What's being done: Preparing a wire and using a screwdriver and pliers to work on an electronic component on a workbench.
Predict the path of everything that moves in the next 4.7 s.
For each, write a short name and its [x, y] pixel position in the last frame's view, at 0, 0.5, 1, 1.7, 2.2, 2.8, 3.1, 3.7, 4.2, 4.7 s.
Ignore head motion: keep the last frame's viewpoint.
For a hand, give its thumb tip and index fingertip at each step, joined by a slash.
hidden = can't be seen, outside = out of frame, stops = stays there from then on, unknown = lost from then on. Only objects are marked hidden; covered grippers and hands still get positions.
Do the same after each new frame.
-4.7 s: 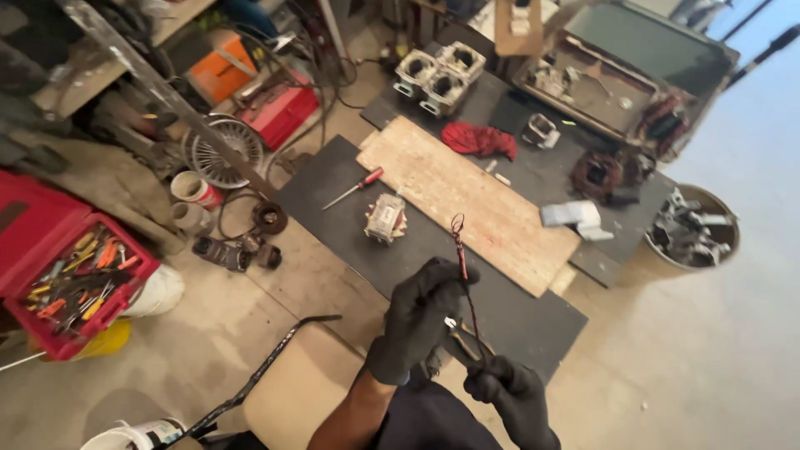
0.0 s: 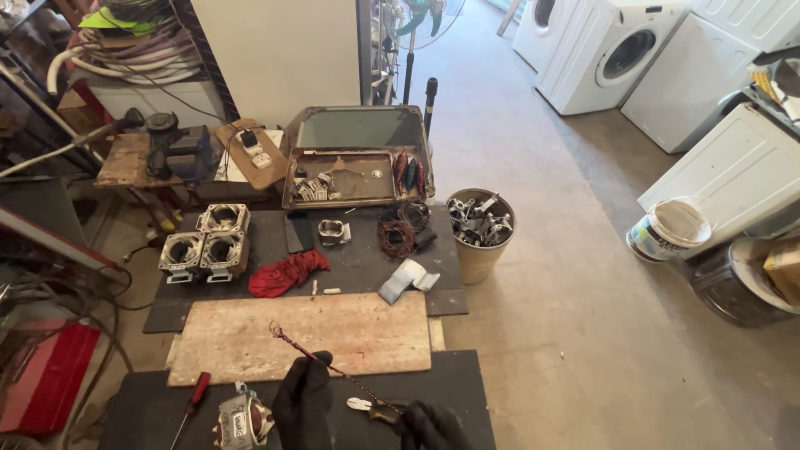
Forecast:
twisted copper wire: [335, 370] [319, 370] [324, 386] [309, 375] [328, 379] [326, 375] [323, 382] stops
left hand: [320, 363]/[326, 356] [300, 367]/[302, 363] [302, 368]/[307, 363] [299, 370]/[301, 366] [305, 366]/[307, 364] [310, 373]/[317, 373] [315, 379]/[316, 377] [311, 378]/[317, 368] [307, 379]/[314, 377] [300, 375]/[312, 371]

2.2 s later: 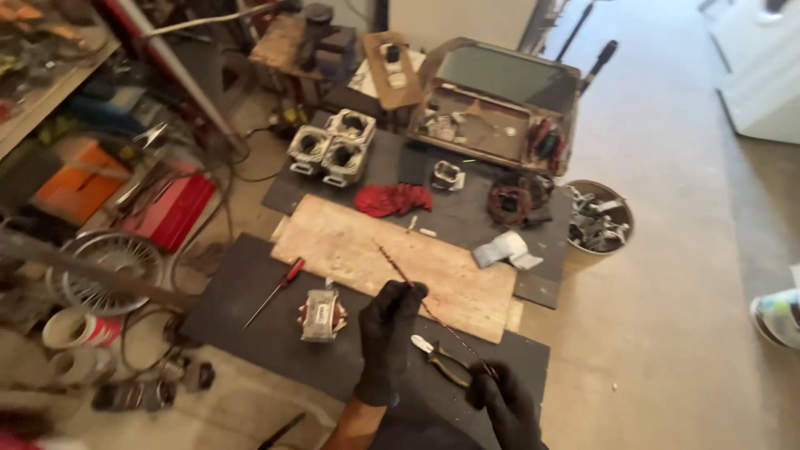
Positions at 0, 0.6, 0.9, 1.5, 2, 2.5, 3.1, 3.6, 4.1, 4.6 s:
left hand: [419, 293]/[421, 291] [428, 303]/[433, 305] [429, 309]/[431, 308] [428, 307]/[435, 301] [425, 306]/[432, 308] [420, 300]/[431, 301] [419, 301]/[432, 302] [423, 302]/[425, 307] [425, 307]/[424, 309] [422, 300]/[430, 301]
right hand: [484, 374]/[472, 369] [484, 371]/[462, 401] [480, 385]/[463, 383] [485, 388]/[470, 387] [483, 398]/[499, 443] [478, 383]/[498, 412] [474, 380]/[496, 416] [463, 390]/[460, 388] [463, 391]/[464, 399] [466, 391]/[468, 404]

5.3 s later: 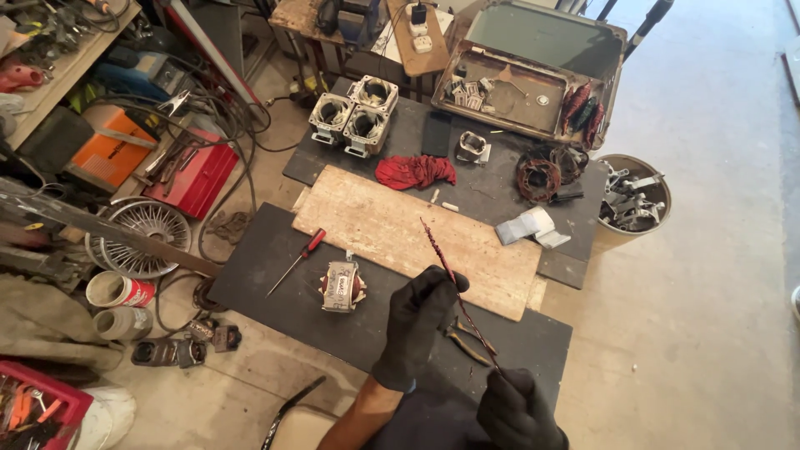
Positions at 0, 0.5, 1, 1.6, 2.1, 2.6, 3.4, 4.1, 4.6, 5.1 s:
twisted copper wire: [459, 295] [451, 293] [450, 285] [449, 288] [453, 283] [443, 283] [444, 281] [454, 311] [445, 321] [445, 326]
left hand: [449, 283]/[459, 287] [437, 276]/[448, 271] [433, 274]/[448, 273] [433, 275]/[442, 279] [438, 273]/[450, 272] [430, 272]/[442, 269] [434, 276]/[444, 279] [444, 300]/[456, 305] [433, 317]/[440, 309] [439, 320]/[443, 316]
right hand: [504, 372]/[516, 406] [494, 368]/[494, 349] [482, 370]/[486, 376] [507, 357]/[491, 359] [500, 353]/[518, 389] [502, 344]/[506, 376] [541, 330]/[529, 371] [527, 347]/[542, 384] [515, 375]/[512, 394] [514, 404]/[521, 435]

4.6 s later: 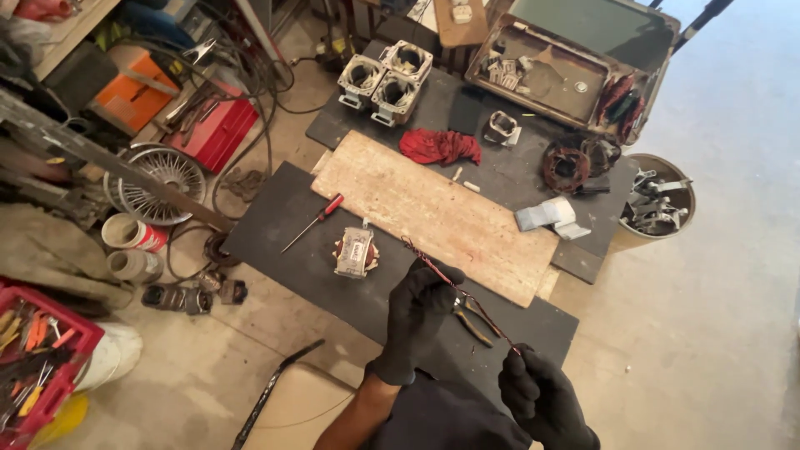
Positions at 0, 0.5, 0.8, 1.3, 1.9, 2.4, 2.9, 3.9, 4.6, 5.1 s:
twisted copper wire: [462, 294] [463, 298] [468, 299] [471, 297] [488, 328] [555, 353] [593, 357] [570, 337] [580, 322] [571, 319]
left hand: [454, 287]/[461, 280] [459, 291]/[463, 287] [457, 278]/[464, 280] [458, 286]/[468, 286] [483, 308]/[490, 314] [551, 345]/[561, 338] [602, 357]/[613, 347] [572, 328]/[579, 327] [591, 313]/[598, 316] [579, 311]/[588, 312]
right hand: [523, 355]/[519, 373] [523, 380]/[525, 411] [519, 386]/[528, 410] [530, 377]/[542, 417] [542, 406]/[523, 429] [591, 432]/outside [647, 433]/[617, 434] [613, 413]/outside [598, 391]/[595, 423] [607, 391]/[632, 434]

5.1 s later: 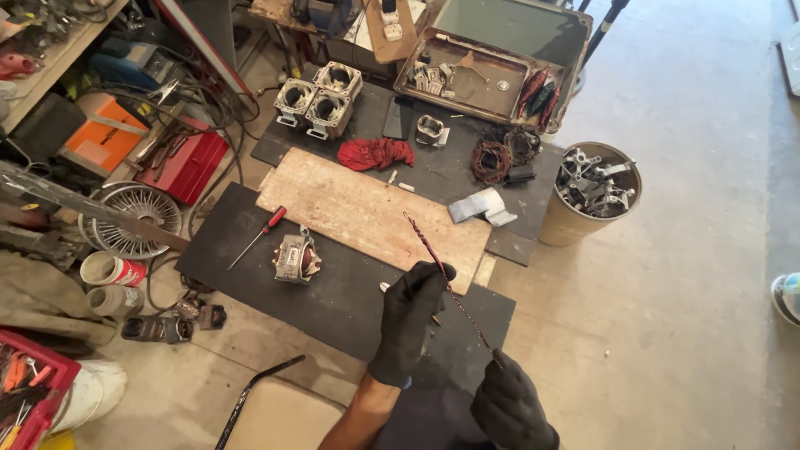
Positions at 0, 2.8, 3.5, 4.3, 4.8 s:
twisted copper wire: [450, 288] [436, 295] stops
left hand: [443, 276]/[452, 277] [425, 287]/[436, 283] [429, 286]/[438, 283] [425, 287]/[430, 288] [426, 287]/[436, 282]
right hand: [496, 352]/[518, 389] [490, 362]/[495, 386] [491, 346]/[504, 390] [489, 348]/[489, 371] [485, 357]/[487, 385]

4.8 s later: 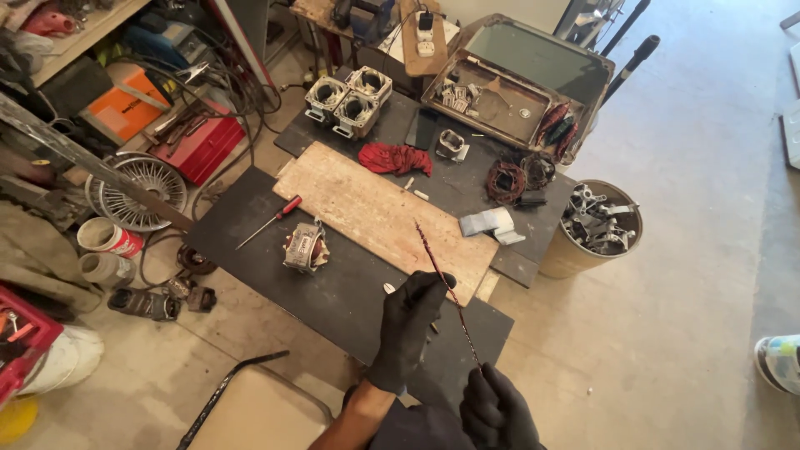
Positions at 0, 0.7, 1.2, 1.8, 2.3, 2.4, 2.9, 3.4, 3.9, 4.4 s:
right hand: [487, 363]/[486, 391] [503, 358]/[510, 355] [513, 361]/[520, 357] [502, 368]/[510, 367] [488, 384]/[496, 404] [489, 369]/[481, 389] [499, 362]/[487, 392] [497, 369]/[491, 396] [487, 374]/[486, 364] [507, 369]/[488, 370]

